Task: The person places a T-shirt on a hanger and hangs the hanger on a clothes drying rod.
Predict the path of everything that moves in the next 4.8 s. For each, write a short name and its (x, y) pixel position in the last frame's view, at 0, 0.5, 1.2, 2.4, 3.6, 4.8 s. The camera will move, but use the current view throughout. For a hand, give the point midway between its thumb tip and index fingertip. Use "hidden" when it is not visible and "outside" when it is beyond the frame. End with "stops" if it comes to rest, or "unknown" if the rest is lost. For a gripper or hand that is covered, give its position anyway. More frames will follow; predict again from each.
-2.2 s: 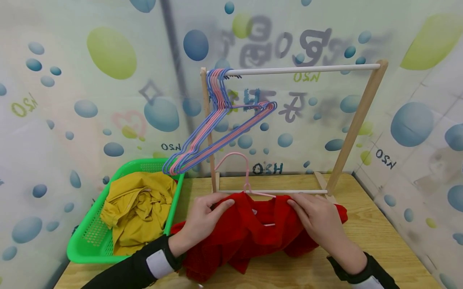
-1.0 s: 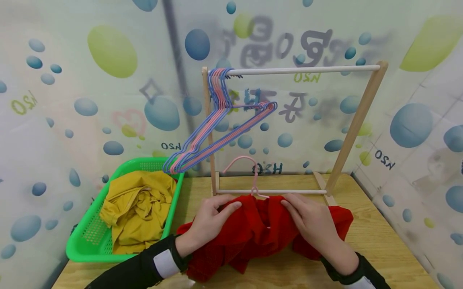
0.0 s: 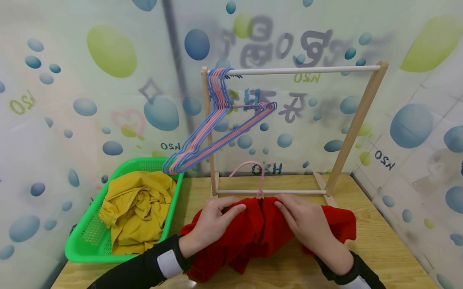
red T-shirt: (258, 234) (258, 235) (256, 236) (255, 233) (254, 236) (249, 236)
pink wire hanger: (260, 193) (262, 193) (267, 195) (281, 187) (269, 192) (252, 186)
left hand: (253, 207) (253, 207) (229, 199) (199, 206) (227, 206) (211, 205)
right hand: (281, 203) (282, 204) (286, 205) (298, 199) (285, 202) (306, 209)

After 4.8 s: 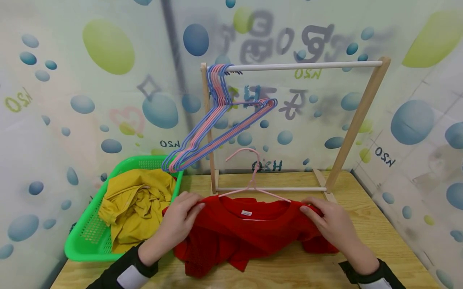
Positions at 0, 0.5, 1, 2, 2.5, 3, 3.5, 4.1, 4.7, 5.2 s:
red T-shirt: (250, 234) (249, 231) (251, 229) (254, 234) (252, 237) (259, 234) (263, 230) (263, 230) (259, 233) (259, 231)
pink wire hanger: (252, 184) (244, 179) (239, 174) (249, 183) (257, 186) (279, 178) (293, 174) (296, 173) (275, 178) (266, 181)
left hand: (211, 204) (205, 202) (203, 201) (211, 206) (216, 208) (210, 204) (197, 202) (195, 206) (222, 196) (220, 203)
right hand: (306, 207) (333, 210) (351, 206) (331, 205) (312, 212) (333, 203) (343, 201) (346, 202) (327, 204) (327, 201)

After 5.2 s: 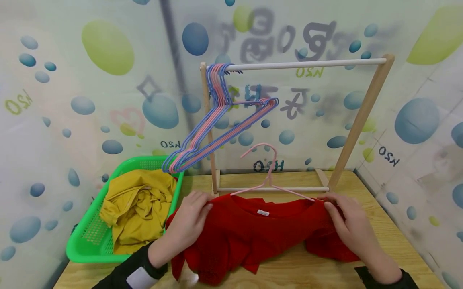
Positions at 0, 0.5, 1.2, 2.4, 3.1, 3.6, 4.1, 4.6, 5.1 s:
red T-shirt: (260, 233) (262, 227) (268, 229) (263, 239) (275, 222) (286, 205) (317, 191) (326, 176) (327, 168)
pink wire hanger: (268, 181) (255, 171) (250, 173) (267, 185) (305, 167) (334, 151) (376, 128) (379, 101) (370, 84)
left hand: (220, 204) (211, 201) (211, 204) (220, 202) (226, 219) (225, 226) (226, 226) (225, 228) (222, 226)
right hand: (329, 202) (354, 201) (368, 197) (327, 212) (358, 217) (377, 214) (403, 197) (408, 169) (406, 144)

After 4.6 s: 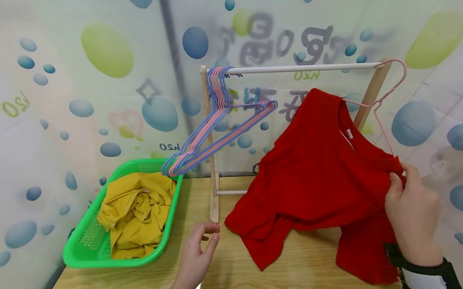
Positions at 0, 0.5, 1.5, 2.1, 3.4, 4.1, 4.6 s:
red T-shirt: (326, 178) (326, 170) (333, 181) (345, 182) stops
pink wire hanger: (377, 104) (368, 87) (353, 101) stops
blue wire hanger: hidden hidden hidden hidden (228, 124) (236, 129) (249, 138)
left hand: (225, 230) (222, 229) (216, 227) (213, 226) (211, 226) stops
right hand: (406, 170) (403, 146) (395, 150) (296, 144) (215, 131) (235, 116) (246, 133)

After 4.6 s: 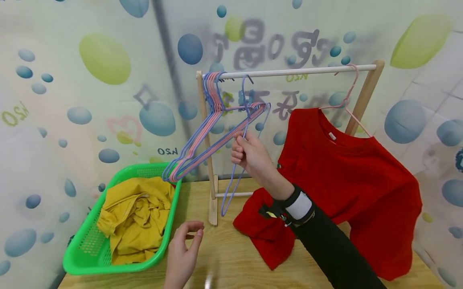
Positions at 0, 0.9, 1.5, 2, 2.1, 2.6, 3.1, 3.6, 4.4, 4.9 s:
blue wire hanger: (245, 140) (274, 202) (283, 212) (284, 221) (286, 222) (295, 227) (298, 227) (303, 226) (313, 221) (330, 215)
yellow T-shirt: (135, 218) (135, 218) (135, 218) (135, 218) (135, 218) (142, 216) (144, 217) (134, 219) (184, 217) (233, 198)
left hand: (208, 227) (206, 226) (183, 225) (142, 182) (139, 180) (142, 192) (141, 202) (120, 213) (163, 211) (215, 182)
right hand: (242, 136) (273, 201) (287, 222) (298, 229) (301, 231) (310, 236) (314, 235) (318, 234) (327, 228) (342, 222)

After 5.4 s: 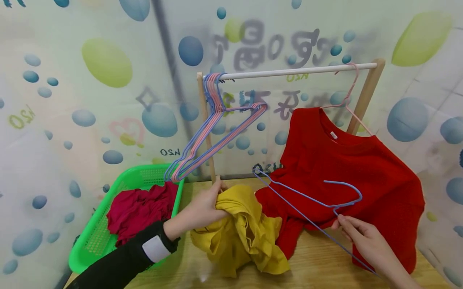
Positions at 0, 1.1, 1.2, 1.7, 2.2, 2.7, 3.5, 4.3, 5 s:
blue wire hanger: (330, 214) (324, 215) (323, 215) (323, 216) (326, 217) (330, 220) (320, 224) (317, 220) (310, 220)
yellow T-shirt: (240, 230) (239, 230) (239, 230) (239, 231) (234, 230) (226, 227) (223, 233) stops
left hand: (237, 201) (207, 242) (206, 245) (202, 237) (199, 198) (206, 170) (213, 187) (216, 186) (218, 191)
right hand: (343, 223) (336, 223) (336, 223) (335, 223) (338, 224) (343, 228) (334, 231) (331, 227) (323, 227)

